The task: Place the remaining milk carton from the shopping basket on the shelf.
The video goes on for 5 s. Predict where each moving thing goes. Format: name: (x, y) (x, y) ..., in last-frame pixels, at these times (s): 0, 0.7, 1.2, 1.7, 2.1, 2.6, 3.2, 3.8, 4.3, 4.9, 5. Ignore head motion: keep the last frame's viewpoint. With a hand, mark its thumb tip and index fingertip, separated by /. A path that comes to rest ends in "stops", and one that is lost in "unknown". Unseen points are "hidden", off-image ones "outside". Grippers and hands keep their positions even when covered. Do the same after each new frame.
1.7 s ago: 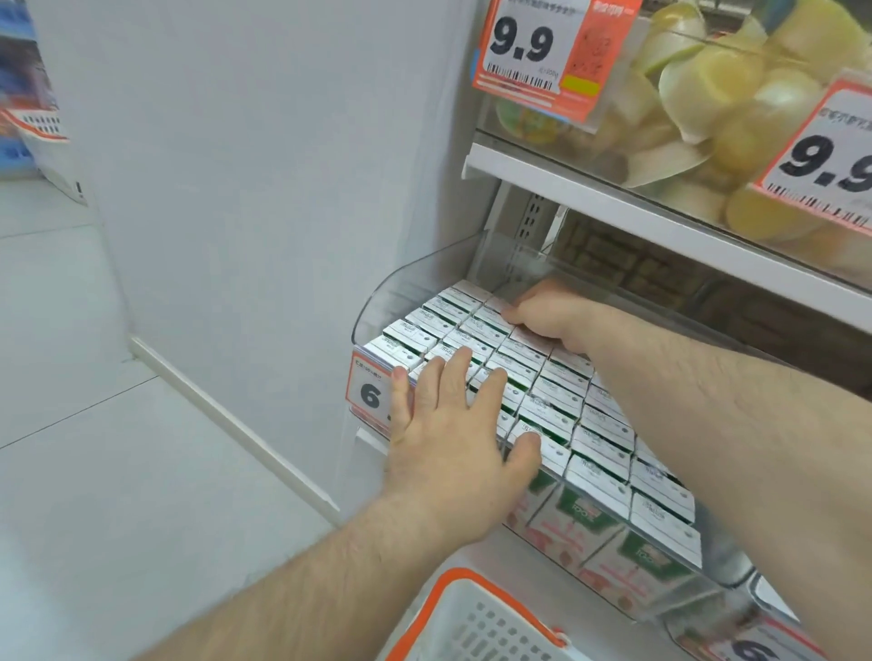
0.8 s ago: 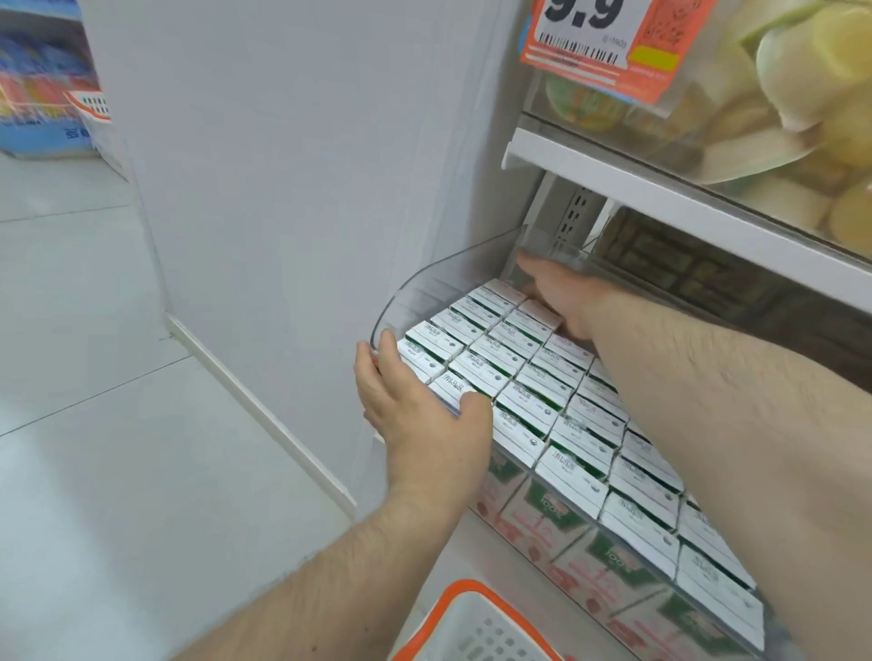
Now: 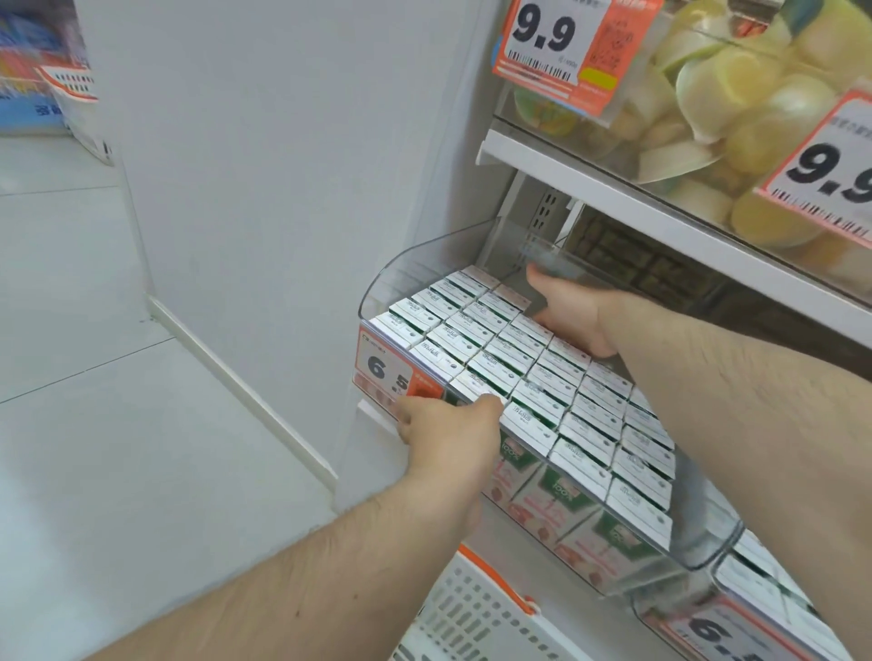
clear bin of pink-and-green milk cartons: (534, 395) (534, 395) (534, 395) (534, 395) (531, 393) (541, 375) (548, 365) (547, 370) (546, 364) (582, 388) (582, 388)
left hand: (488, 398)/(419, 387) (503, 403)/(451, 403) (510, 402)/(443, 401) (436, 353)/(382, 394) (445, 350)/(398, 373) (468, 337)/(456, 345) (474, 349)/(460, 349) (477, 334)/(445, 341) (469, 331)/(399, 350) (808, 622)/(734, 563) (769, 602)/(752, 579)
right hand: (524, 270)/(529, 296) (608, 302)/(614, 343) (654, 345)/(663, 374) (575, 434)/(590, 429) (474, 421)/(524, 439) (495, 387)/(543, 410) (504, 380)/(547, 396) (500, 385)/(544, 404) (547, 435)/(556, 397) (773, 418)/(747, 437) (757, 404)/(732, 421)

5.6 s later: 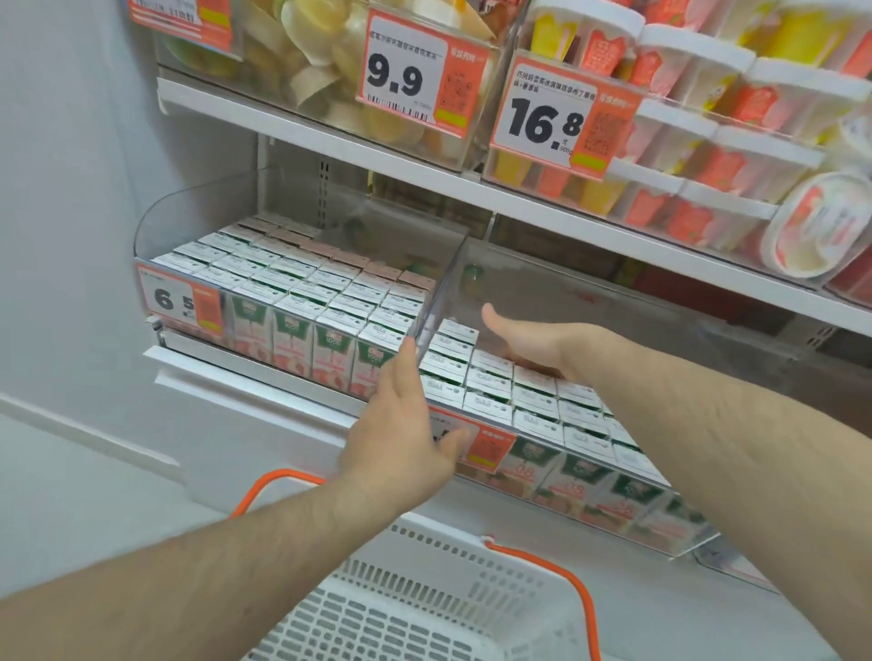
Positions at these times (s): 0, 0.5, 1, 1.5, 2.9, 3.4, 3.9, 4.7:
clear bin of orange-and-green milk cartons: (561, 409) (561, 409) (561, 409) (561, 409) (561, 409) (565, 418) (573, 402) (562, 382)
left hand: (476, 417)/(404, 322) (468, 421)/(448, 346) (466, 425)/(447, 361) (461, 436)/(468, 409) (454, 440)/(473, 420) (449, 432)/(472, 406) (469, 394)/(479, 375) (476, 380)/(481, 365)
right hand: (482, 301)/(491, 333) (571, 330)/(590, 402) (655, 347)/(659, 387) (608, 426)/(624, 421) (600, 347)/(609, 373) (616, 472)/(631, 483) (626, 438)/(644, 460) (608, 420)/(624, 438)

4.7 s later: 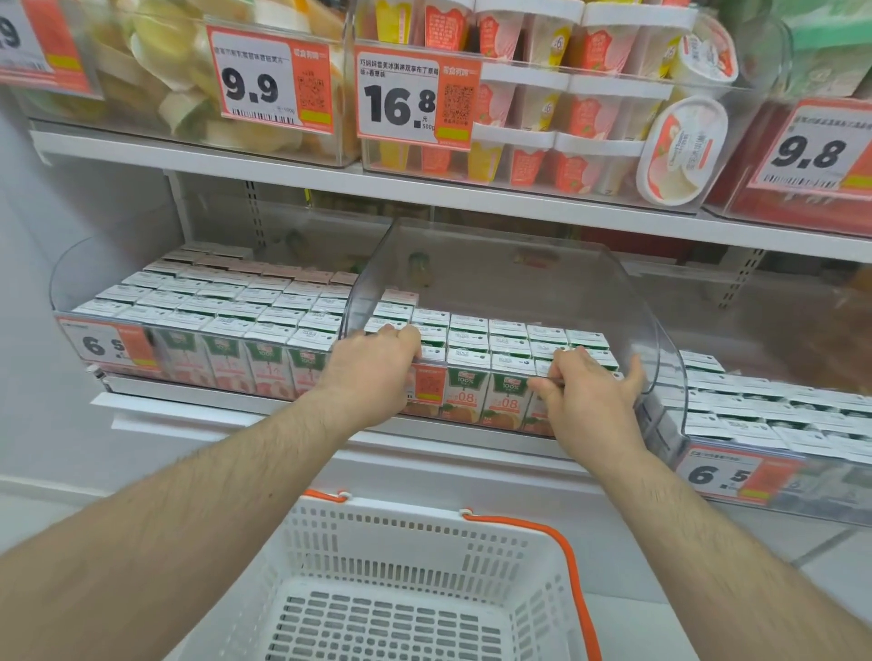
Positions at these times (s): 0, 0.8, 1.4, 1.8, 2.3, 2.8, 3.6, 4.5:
clear bin of blue-and-green milk cartons: (779, 416) (779, 416) (779, 416) (779, 416) (779, 416) (779, 416) (779, 416) (813, 410)
left hand: (409, 363)/(411, 348) (415, 381)/(415, 360) (509, 373)/(489, 312) (754, 444)/(720, 333) (745, 445)/(695, 343) (745, 442)/(690, 347) (748, 430)/(694, 346) (660, 374)/(650, 310)
right hand: (539, 375)/(555, 388) (533, 321)/(544, 321) (528, 279)/(545, 318) (720, 280)/(692, 335) (668, 280)/(649, 356) (791, 318)/(795, 381) outside (818, 442)/(827, 451)

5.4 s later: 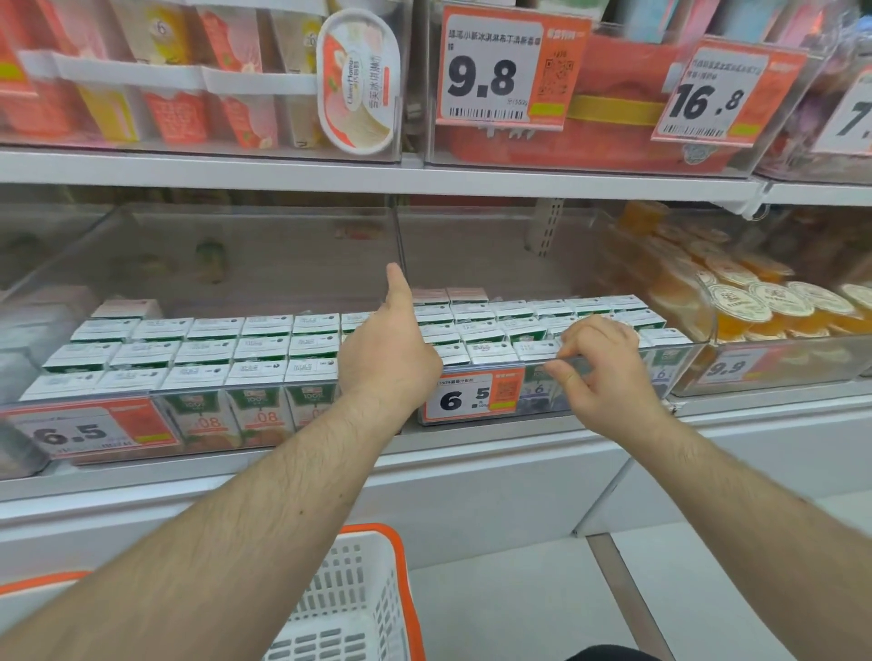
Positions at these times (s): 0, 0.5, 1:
left hand: (411, 346)/(385, 255) (412, 352)/(394, 271) (422, 346)/(405, 270)

